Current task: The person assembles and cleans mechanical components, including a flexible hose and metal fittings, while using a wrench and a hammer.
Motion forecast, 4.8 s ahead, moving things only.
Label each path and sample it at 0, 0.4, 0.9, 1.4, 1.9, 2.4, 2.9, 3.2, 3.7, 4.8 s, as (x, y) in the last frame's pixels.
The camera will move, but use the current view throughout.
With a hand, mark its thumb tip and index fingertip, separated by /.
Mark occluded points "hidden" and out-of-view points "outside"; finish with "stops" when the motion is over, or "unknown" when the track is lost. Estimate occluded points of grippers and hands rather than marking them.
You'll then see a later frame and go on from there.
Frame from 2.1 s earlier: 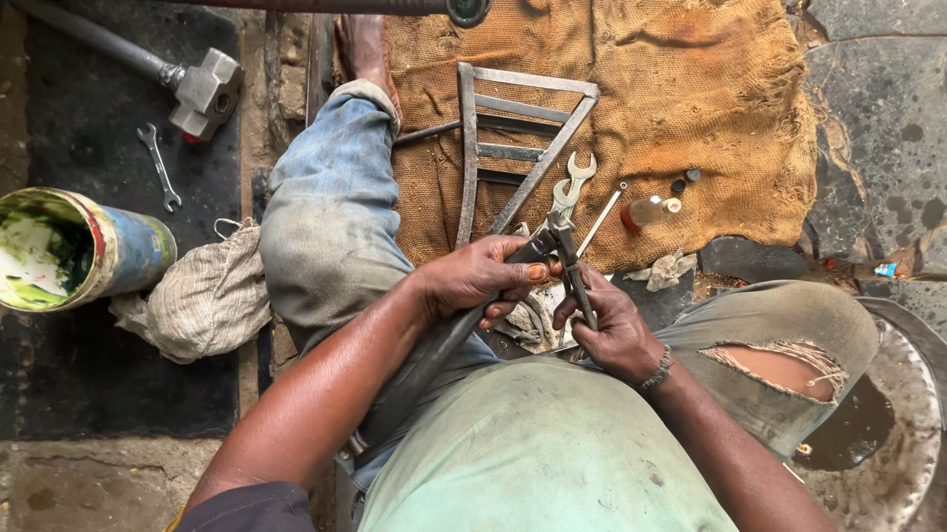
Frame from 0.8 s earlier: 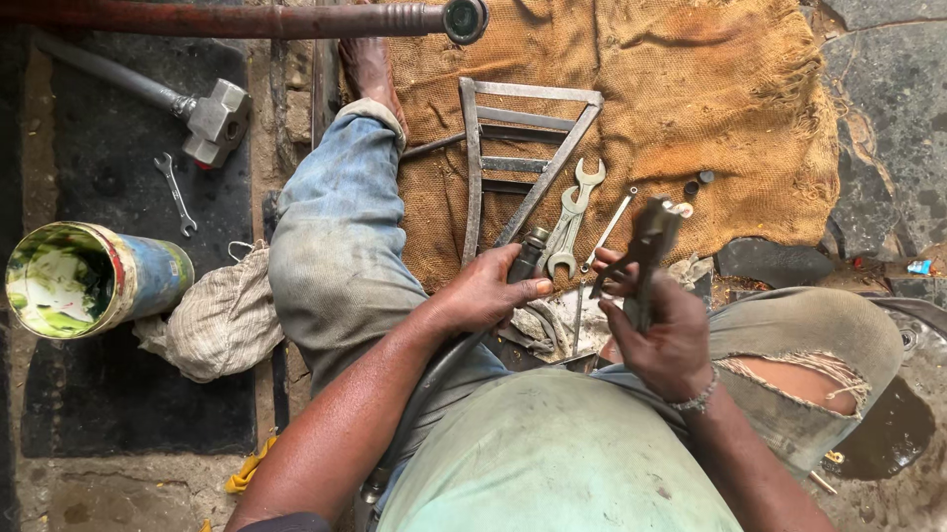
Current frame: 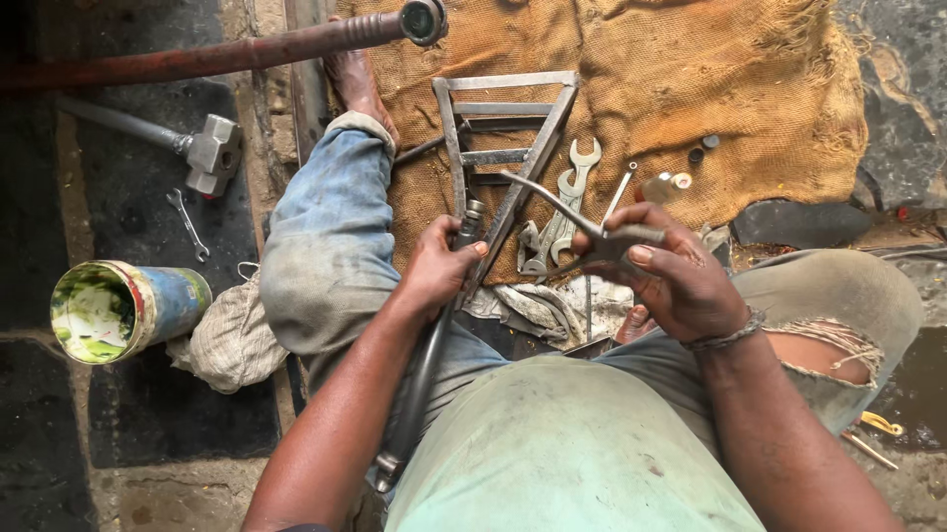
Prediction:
black curved hose with metal fittings: (426, 355) (446, 336) (439, 355) (462, 341) (478, 350) (483, 348) stops
metal pliers with curved handles: (599, 244) (587, 267) (567, 271) (555, 262) (559, 255) (549, 249) (528, 247) (534, 245) (543, 228) (573, 250)
left hand: (486, 245)/(473, 234) (490, 224)/(477, 213) (479, 259)/(454, 245) (480, 247)/(463, 235) (480, 257)/(473, 239) (509, 265)/(470, 247) (484, 275)/(469, 250) (487, 255)/(467, 241) (486, 272)/(462, 239) (487, 270)/(471, 245)
right hand: (632, 255)/(615, 227) (598, 262)/(580, 239) (565, 274)/(549, 256) (560, 253)/(545, 245) (561, 237)/(548, 234) (547, 239)/(533, 233) (524, 248)/(512, 234) (534, 248)/(520, 239) (552, 223)/(539, 226) (564, 233)/(553, 245)

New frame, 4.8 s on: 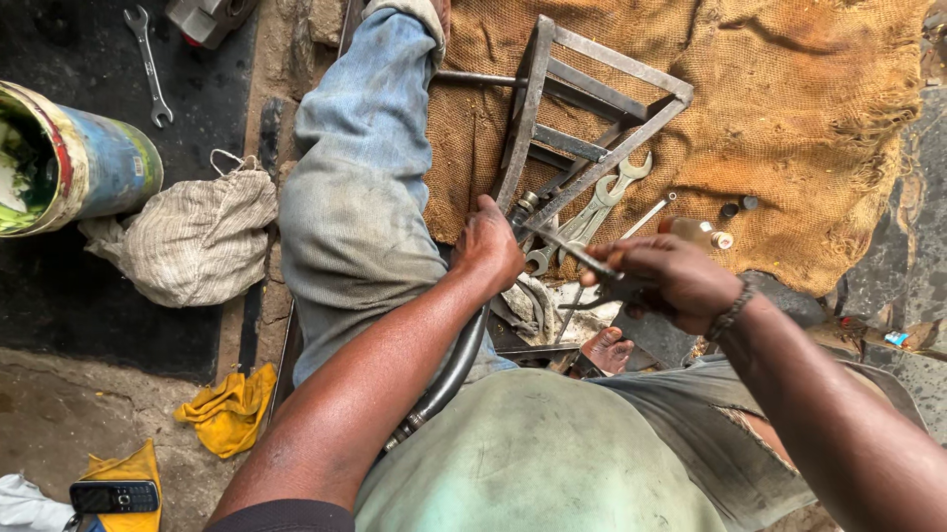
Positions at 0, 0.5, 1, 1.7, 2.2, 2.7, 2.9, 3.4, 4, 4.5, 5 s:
black curved hose with metal fittings: (471, 337) (473, 338) (477, 341) (476, 347) (474, 347) (475, 330) (471, 330) (473, 327) (513, 228) (639, 348) (555, 263)
metal pliers with curved handles: (610, 275) (610, 242) (614, 234) (600, 179) (591, 194) (624, 208) (601, 254) (567, 251) stops
left hand: (499, 253)/(488, 216) (498, 250)/(487, 214) (501, 235)/(484, 205) (499, 242)/(496, 230) (495, 254)/(493, 225) (509, 239)/(483, 203) (516, 254)/(497, 215) (539, 255)/(527, 218) (484, 108)/(461, 96) (653, 420)/(685, 333) (596, 209)/(613, 135)
right hand: (613, 258)/(588, 260) (618, 255)/(587, 237) (624, 252)/(581, 229) (584, 191)/(603, 221) (564, 216)/(588, 218) (579, 208)/(592, 208) (593, 253)/(593, 253) (587, 253)/(594, 230) (575, 323)/(535, 304) (664, 372)/(632, 351) (720, 203)/(708, 210)

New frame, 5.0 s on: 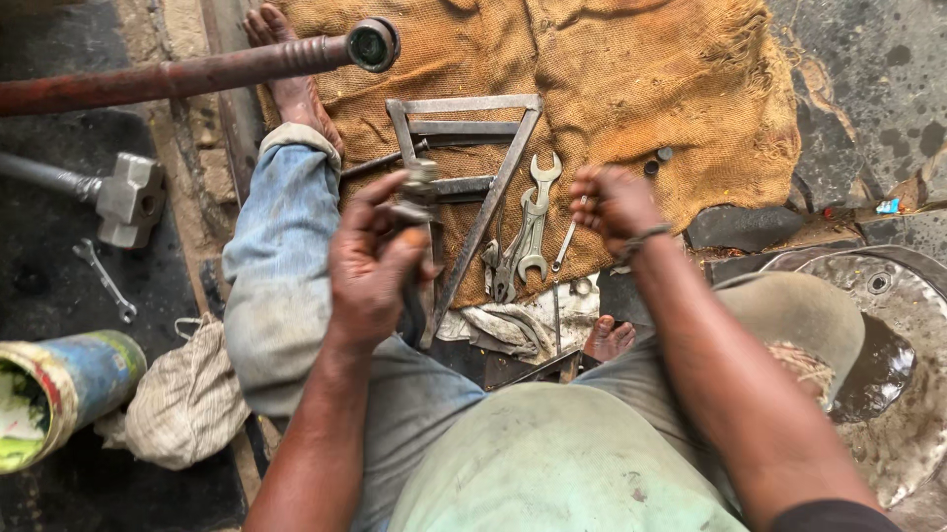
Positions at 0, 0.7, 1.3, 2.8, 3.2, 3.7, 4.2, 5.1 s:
black curved hose with metal fittings: (410, 288) (375, 242) (409, 284) (443, 313) (436, 314) (416, 300) (417, 275) (447, 304)
slim silver ring spanner: (567, 239) (567, 218) (425, 248) (437, 155) (433, 163) (552, 197) (551, 208) (551, 208)
long steel ring spanner: (556, 318) (556, 318) (556, 318) (556, 318) (556, 318) (556, 318) (541, 324) (481, 172)
left hand: (420, 235)/(403, 178) (330, 214)/(381, 186) (352, 205)/(400, 193) (427, 221)/(457, 223) (434, 221)/(459, 229) (360, 220)/(404, 221) (382, 214)/(419, 220) (437, 219)/(463, 231)
right hand: (592, 170)/(587, 180) (558, 232)/(570, 230) (474, 262)/(460, 289) (468, 112)/(455, 114) (474, 118)/(458, 115) (570, 215)/(578, 213) (537, 288)/(557, 285) (525, 49)/(517, 93)

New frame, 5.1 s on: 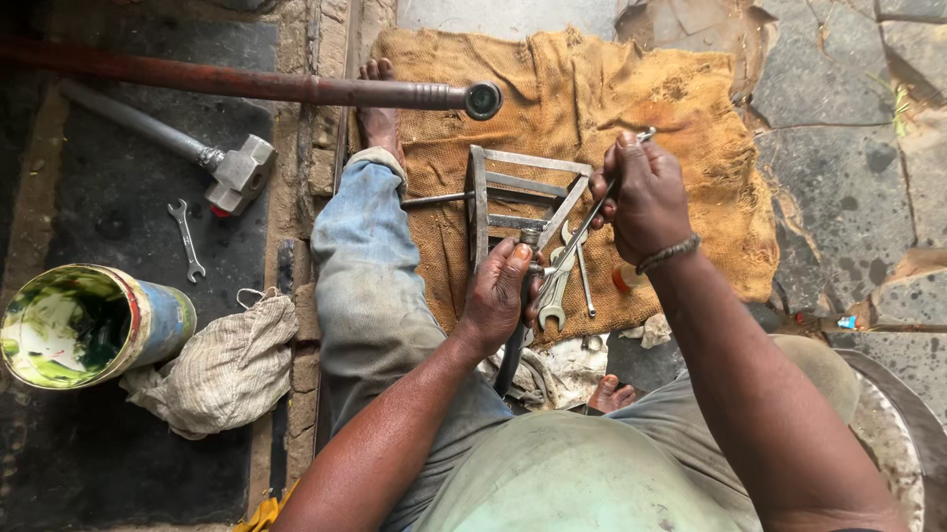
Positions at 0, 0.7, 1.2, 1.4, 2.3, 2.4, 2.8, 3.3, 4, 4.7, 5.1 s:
black curved hose with metal fittings: (518, 325) (511, 325) (505, 333) (503, 335) (468, 300) (483, 308) (506, 344) (509, 343) (513, 341) (444, 353) (448, 335)
long steel ring spanner: (599, 204) (578, 217) (566, 226) (584, 229) (473, 296) (486, 296) (519, 244) (448, 262) hidden hidden hidden
left hand: (526, 249)/(540, 265) (541, 264)/(544, 269) (526, 254)/(535, 267) (532, 259)/(531, 266) (421, 213)/(454, 232) (424, 213)/(460, 230) (442, 222)/(480, 246) (446, 214)/(484, 237) (454, 223)/(490, 246) (341, 257)/(392, 280) (378, 258)/(425, 280)
right hand: (622, 135)/(609, 163) (615, 130)/(609, 155) (602, 145)/(590, 176) (605, 144)/(595, 172) (472, 381)/(465, 366) (507, 354)/(503, 336) (562, 221)/(562, 228) (424, 313)/(418, 306) (514, 296)/(500, 274) (530, 279)/(524, 278) (417, 313)/(419, 317)

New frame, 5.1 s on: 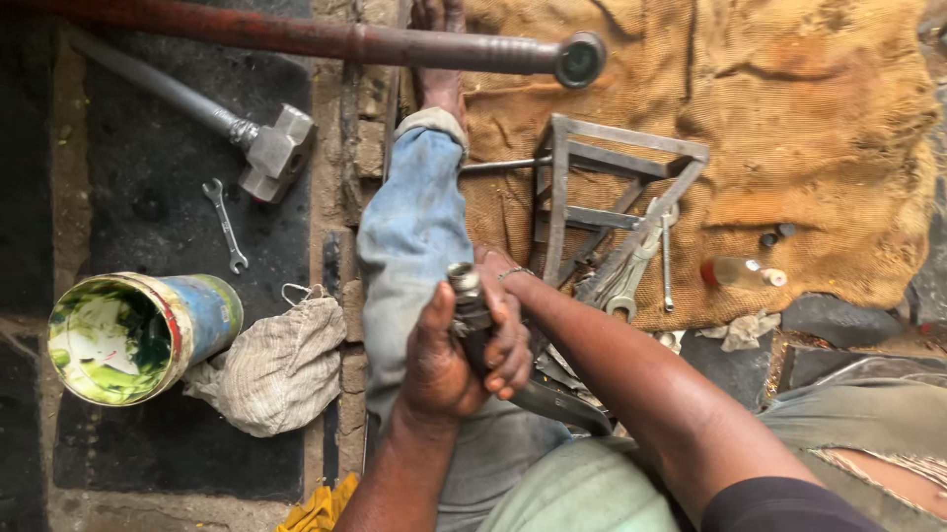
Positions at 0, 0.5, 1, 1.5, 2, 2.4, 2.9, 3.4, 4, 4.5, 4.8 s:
black curved hose with metal fittings: (521, 390) (539, 385) (532, 414) (530, 399) (526, 376) (525, 383) (558, 381) (619, 358) (635, 344) (632, 347) (633, 352)
long steel ring spanner: hidden hidden hidden hidden hidden hidden (652, 282) (773, 325) (660, 305) (634, 332) (635, 346)
left hand: (434, 281)/(493, 310) (438, 249)/(496, 277) (425, 293)/(489, 317) (482, 343)/(543, 352) (484, 345)/(548, 356) (472, 330)/(536, 339) (464, 255)/(519, 272) (562, 204)/(604, 235) (605, 190)/(633, 224) (611, 203)/(642, 233) (614, 202)/(645, 233)
right hand: (466, 276)/(467, 278) (494, 217)/(494, 216) (516, 204)/(513, 204) (474, 267)/(477, 264) (477, 265)/(480, 261) (498, 258)/(500, 253) (663, 304)/(633, 290) (802, 346)/(738, 303) (678, 315)/(650, 297) (651, 333)/(624, 331) (652, 341)/(626, 341)

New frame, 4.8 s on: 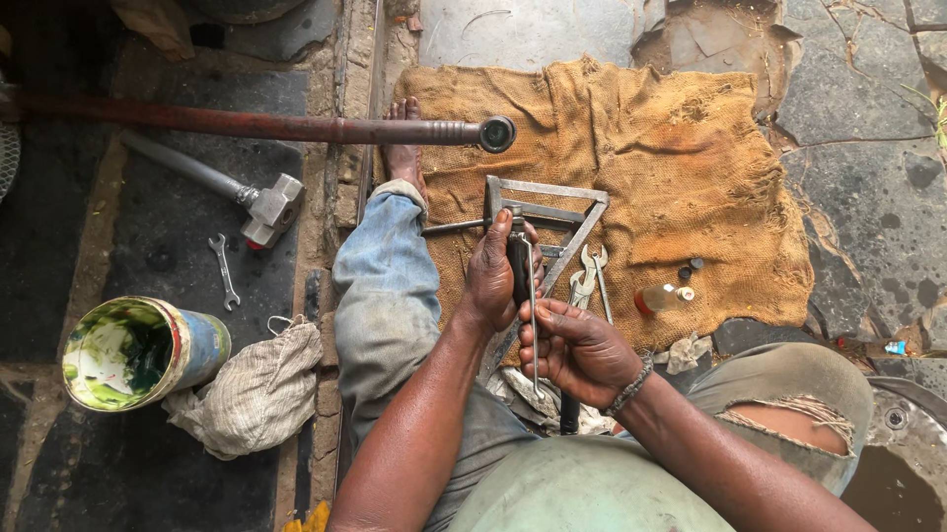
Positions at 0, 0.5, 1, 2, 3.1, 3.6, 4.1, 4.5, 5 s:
black curved hose with metal fittings: (536, 325) (540, 330) (537, 336) (536, 340) (536, 341) (541, 350) (527, 332) (538, 336) (533, 343)
long steel ring spanner: (533, 316) (547, 304) (573, 258) (552, 304) (536, 325) (587, 240) (504, 311) (506, 331) (551, 305)
left hand: (500, 211)/(531, 236) (506, 213)/(534, 242) (509, 216)/(541, 250) (500, 214)/(528, 246) (514, 236)/(529, 263) (526, 236)/(549, 267) (482, 231)/(506, 258) (480, 230)/(508, 254) (524, 243)/(529, 252)
right hand: (544, 310)/(526, 313) (555, 305)/(545, 316) (593, 257)/(601, 268) (577, 363)/(567, 362) (533, 421)/(534, 418) (634, 201)/(635, 211) (478, 403)/(497, 393) (572, 323)/(563, 336) (549, 339)/(551, 288)

